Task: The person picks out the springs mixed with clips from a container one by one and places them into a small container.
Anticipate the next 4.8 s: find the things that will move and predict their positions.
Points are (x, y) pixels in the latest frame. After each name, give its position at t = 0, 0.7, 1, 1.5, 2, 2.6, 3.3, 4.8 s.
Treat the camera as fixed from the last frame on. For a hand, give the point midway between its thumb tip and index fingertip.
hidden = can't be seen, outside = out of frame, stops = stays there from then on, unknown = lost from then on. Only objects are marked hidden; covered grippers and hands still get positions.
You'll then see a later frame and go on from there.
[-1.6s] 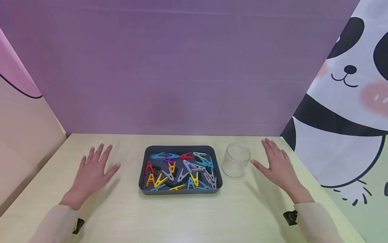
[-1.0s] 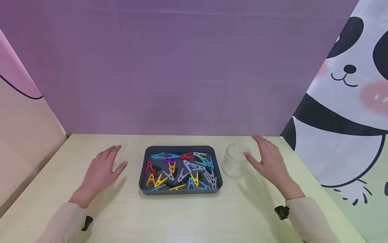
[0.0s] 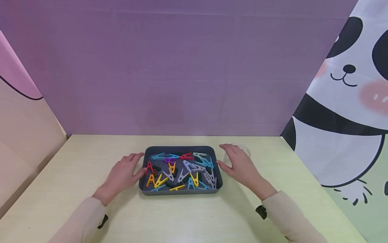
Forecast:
small black spring: (209, 170) (209, 170) (209, 170) (209, 170) (209, 169) (209, 168) (209, 169) (210, 151)
right hand: (225, 153) (216, 163) (215, 164) (213, 166) (213, 167) (213, 168) (213, 168) (215, 152)

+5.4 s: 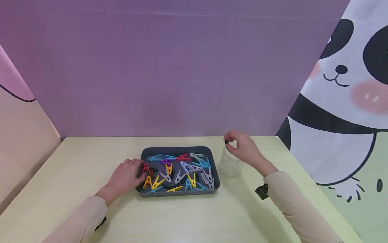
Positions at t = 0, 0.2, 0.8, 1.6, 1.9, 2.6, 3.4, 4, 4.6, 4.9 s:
small black spring: (227, 142) (231, 143) (232, 150) (238, 168) stops
right hand: (231, 143) (235, 143) (237, 150) (236, 153) (236, 152) (234, 146) (214, 160) (208, 170) (205, 174) (204, 175)

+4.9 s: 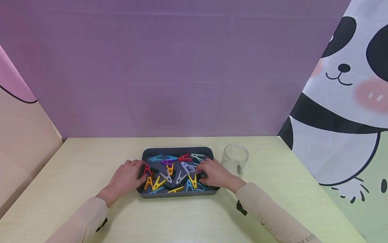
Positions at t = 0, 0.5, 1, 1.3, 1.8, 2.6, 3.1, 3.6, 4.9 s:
small black spring: (201, 177) (201, 177) (201, 177) (201, 177) (201, 177) (204, 163) (215, 151) (228, 147) (225, 170)
right hand: (205, 176) (205, 177) (205, 178) (205, 179) (205, 178) (210, 164) (220, 152) (234, 147) (239, 152)

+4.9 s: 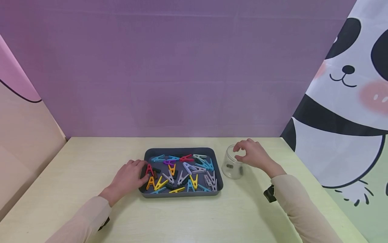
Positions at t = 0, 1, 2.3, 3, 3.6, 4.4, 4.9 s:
right hand: (241, 153) (235, 147) (208, 157) (205, 159) (203, 160) stops

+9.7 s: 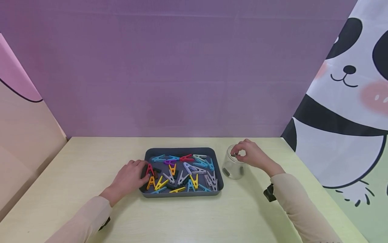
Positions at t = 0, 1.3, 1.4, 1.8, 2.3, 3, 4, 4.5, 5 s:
small black spring: (235, 155) (236, 177) stops
right hand: (240, 155) (239, 147) (238, 147) (225, 152) (211, 165) (198, 176) (193, 180) stops

